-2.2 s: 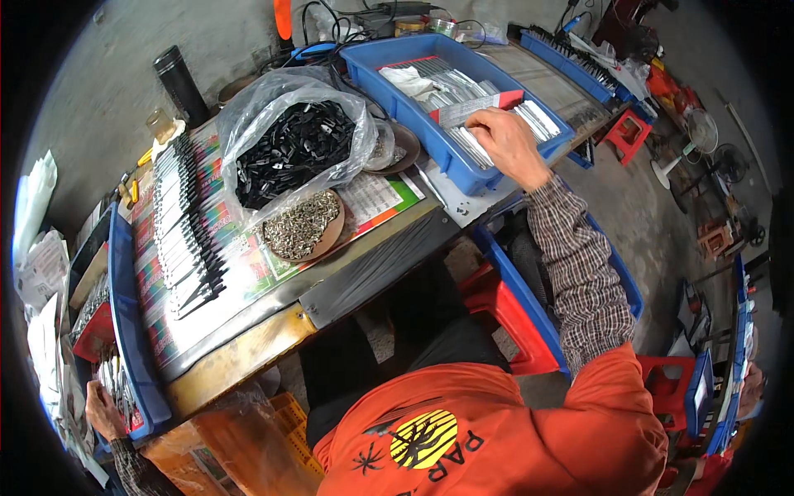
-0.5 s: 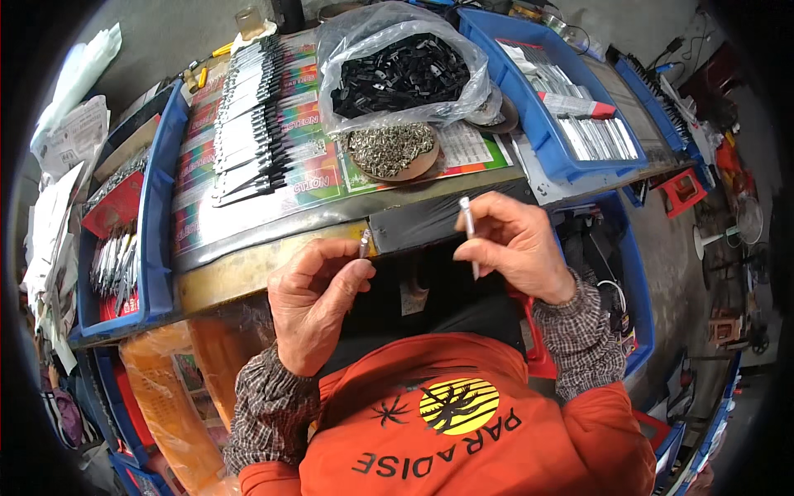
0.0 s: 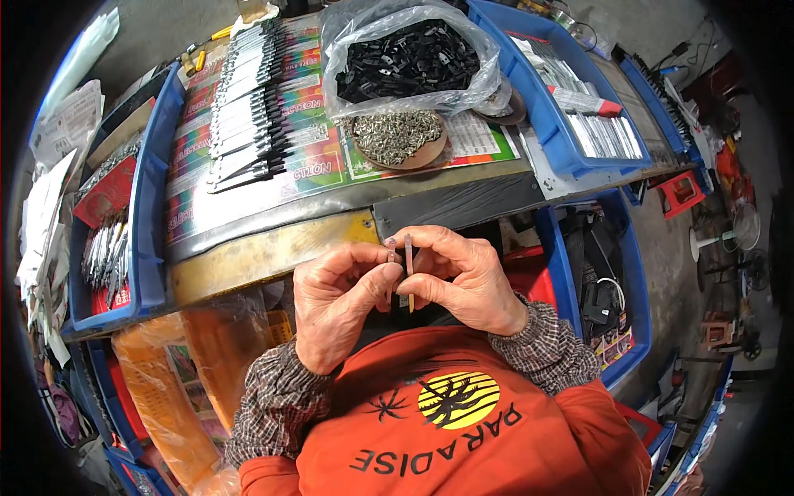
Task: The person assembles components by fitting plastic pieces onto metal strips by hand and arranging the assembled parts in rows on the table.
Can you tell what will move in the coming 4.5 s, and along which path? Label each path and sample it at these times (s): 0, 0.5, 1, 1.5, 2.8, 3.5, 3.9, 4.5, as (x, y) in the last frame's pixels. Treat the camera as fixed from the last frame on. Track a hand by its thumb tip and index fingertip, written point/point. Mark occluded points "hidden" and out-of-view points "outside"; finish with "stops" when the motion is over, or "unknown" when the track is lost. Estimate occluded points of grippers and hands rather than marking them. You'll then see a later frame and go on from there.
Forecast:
thin silver metal strip: (391, 267) (397, 267) (396, 264) (395, 260) (378, 251) (363, 246) (365, 245) (372, 259)
thin silver metal strip: (409, 269) (406, 270) (404, 267) (404, 266) (380, 257) (366, 253) (367, 251) (374, 265)
left hand: (391, 268)/(394, 258) (395, 268)/(401, 261) (396, 269)/(402, 263) (395, 263)/(401, 261) (379, 262)/(376, 248) (359, 262)/(356, 249) (359, 259)/(356, 249) (370, 271)/(368, 258)
right hand: (403, 286)/(390, 241) (398, 284)/(390, 237) (399, 283)/(387, 237) (398, 283)/(387, 232) (436, 145)/(439, 137) (424, 87)/(429, 83) (429, 81)/(433, 80) (435, 213)/(423, 187)

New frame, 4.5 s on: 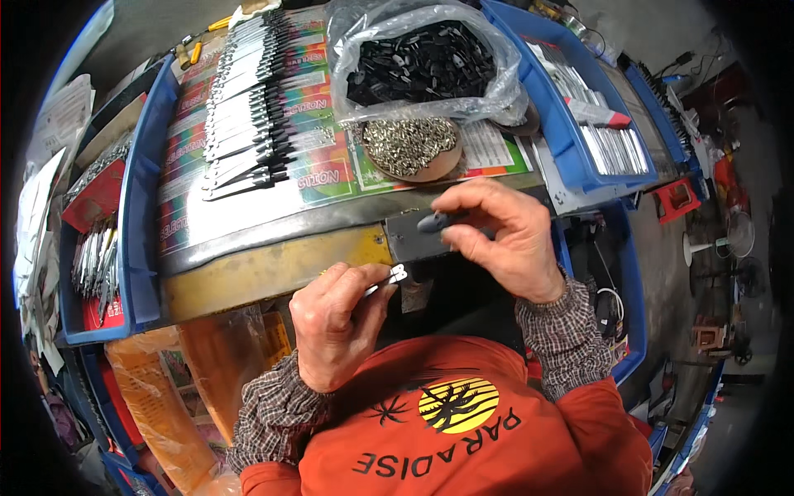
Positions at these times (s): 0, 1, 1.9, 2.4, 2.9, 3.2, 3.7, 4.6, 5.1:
thin silver metal strip: (383, 278) (402, 303) hidden hidden hidden hidden hidden hidden hidden
thin silver metal strip: (386, 284) (404, 307) hidden hidden hidden hidden hidden hidden hidden
small black plastic piece: (435, 223) (428, 283) (431, 314) (430, 322) (432, 327) (431, 326) (429, 322) (413, 286) (383, 276)
left hand: (381, 290)/(380, 277) (401, 310)/(403, 297) (410, 327)/(414, 317) (411, 333)/(411, 323) (413, 338)/(415, 328) (410, 335)/(413, 325) (409, 332)/(410, 320) (391, 305)/(391, 290) (364, 290)/(362, 281)
right hand: (452, 231)/(440, 204) (436, 285)/(421, 271) (430, 324)/(425, 306) (431, 328)/(427, 309) (432, 331)/(427, 320) (432, 331)/(425, 320) (431, 326)/(425, 313) (445, 232)/(447, 215) (433, 187)/(430, 162)

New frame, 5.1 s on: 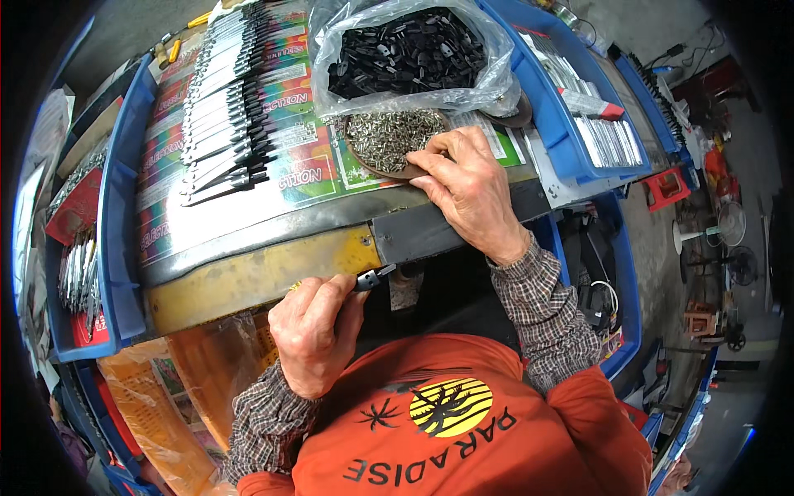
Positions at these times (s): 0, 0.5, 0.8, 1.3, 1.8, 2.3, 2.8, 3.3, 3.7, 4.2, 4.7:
small black plastic piece: (372, 278) (379, 279) (386, 286) (393, 302) (392, 302) (390, 290) (387, 277) (352, 275) (334, 265) (342, 263) (405, 300)
left hand: (353, 293)/(350, 284) (360, 299)/(355, 288) (367, 304)/(363, 294) (379, 318)/(378, 304) (381, 314)/(380, 300) (378, 309)/(380, 298) (366, 296)/(364, 283) (334, 291)/(334, 280) (321, 282)/(322, 268) (328, 280)/(327, 269) (383, 310)/(381, 300)
right hand: (421, 182)/(418, 155) (434, 174)/(428, 164) (425, 214)/(426, 208) (404, 297)/(406, 290) (410, 302)/(405, 286) (406, 309)/(396, 287) (421, 197)/(420, 178) (401, 181)/(407, 181) (365, 171)/(380, 175) (364, 160)/(369, 157) (416, 288)/(423, 277)

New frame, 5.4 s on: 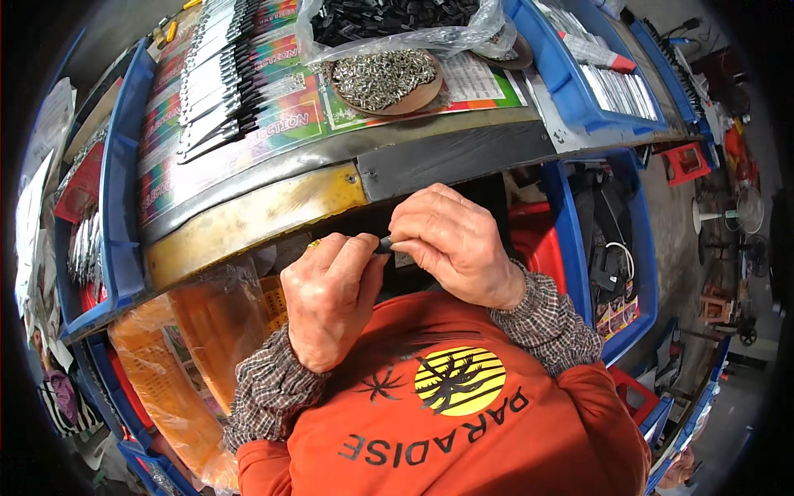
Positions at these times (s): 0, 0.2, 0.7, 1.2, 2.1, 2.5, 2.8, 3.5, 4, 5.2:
small black plastic piece: (386, 244) (386, 244) (310, 181) hidden hidden hidden hidden hidden hidden hidden
left hand: (375, 261)/(371, 247) (378, 258)/(375, 246) (297, 198)/(293, 190) (213, 85)/(213, 72) (224, 61)/(232, 48) (218, 114)/(224, 104) (132, 179)/(135, 172) (102, 269)/(100, 267) (101, 266)/(101, 266) (90, 261)/(88, 262)
right hand: (397, 248)/(402, 235) (409, 261)/(401, 242) (405, 193)/(403, 175) (404, 176)/(406, 163) (405, 180)/(405, 164) (411, 168)/(410, 157) (414, 165)/(414, 155) (415, 158)/(415, 153) (417, 161)/(415, 153) (471, 144)/(473, 137)

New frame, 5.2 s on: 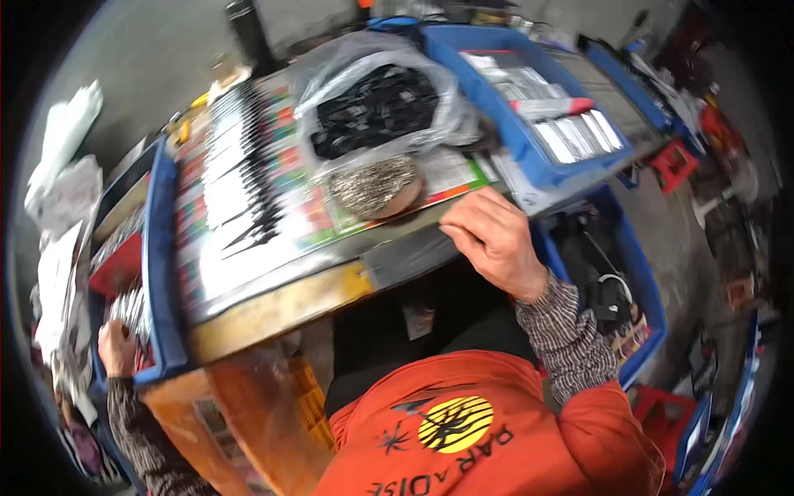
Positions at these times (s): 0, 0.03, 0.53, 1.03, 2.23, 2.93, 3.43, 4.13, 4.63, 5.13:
thin silver metal strip: hidden hidden (103, 309) hidden (340, 294) (402, 321) (406, 314) (404, 307) (410, 346) (402, 295)
thin silver metal strip: hidden hidden hidden hidden (555, 143) (418, 318) (415, 319) (413, 312) (414, 348) (406, 299)
left hand: (126, 324)/(124, 324) (125, 325)/(122, 325) (101, 315)/(98, 307) (150, 308)/(145, 297) (338, 308)/(335, 303) (401, 320)/(403, 309) (406, 319)/(409, 309) (405, 316)/(408, 309) (413, 341)/(416, 338) (408, 308)/(398, 297)
right hand: (456, 229)/(456, 224) (466, 219)/(466, 214) (559, 127)/(557, 123) (542, 128)/(538, 120) (548, 156)/(552, 152) (415, 334)/(398, 297) (411, 331)/(396, 291) (408, 327)/(391, 282) (420, 327)/(413, 321) (409, 298)/(405, 287)

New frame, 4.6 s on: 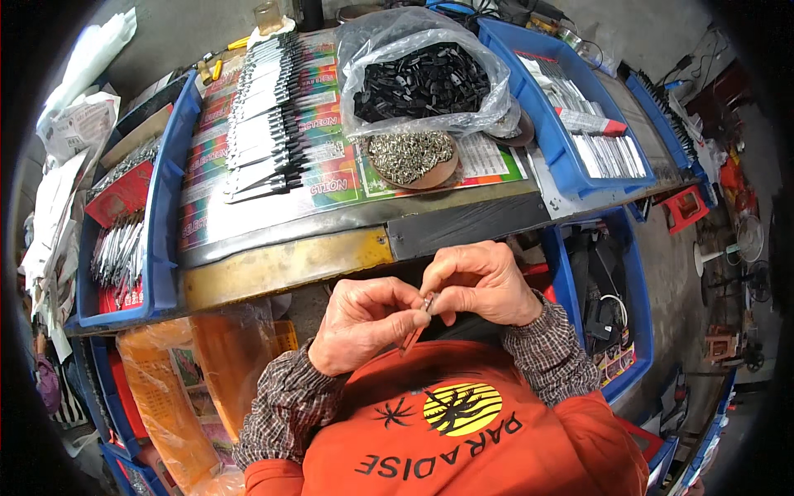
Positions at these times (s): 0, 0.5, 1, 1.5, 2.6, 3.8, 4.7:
thin silver metal strip: (418, 320) (417, 267) (388, 273) (401, 264) (388, 310) (397, 311) (405, 326)
thin silver metal strip: (422, 322) (421, 271) (391, 278) (406, 268) (391, 314) (399, 315) (408, 329)
small black plastic piece: hidden hidden hidden hidden (429, 280) (420, 297) (421, 314)
left hand: (422, 315)/(424, 313) (420, 282)/(412, 268) (389, 281)/(386, 268) (402, 279)/(388, 273) (386, 319)/(385, 307) (393, 318)/(396, 306) (407, 332)/(408, 320)
right hand: (432, 301)/(425, 294) (425, 270)/(422, 259) (431, 108)/(425, 96) (448, 88)/(434, 78) (434, 283)/(421, 266) (430, 295)/(423, 286) (425, 324)/(418, 308)

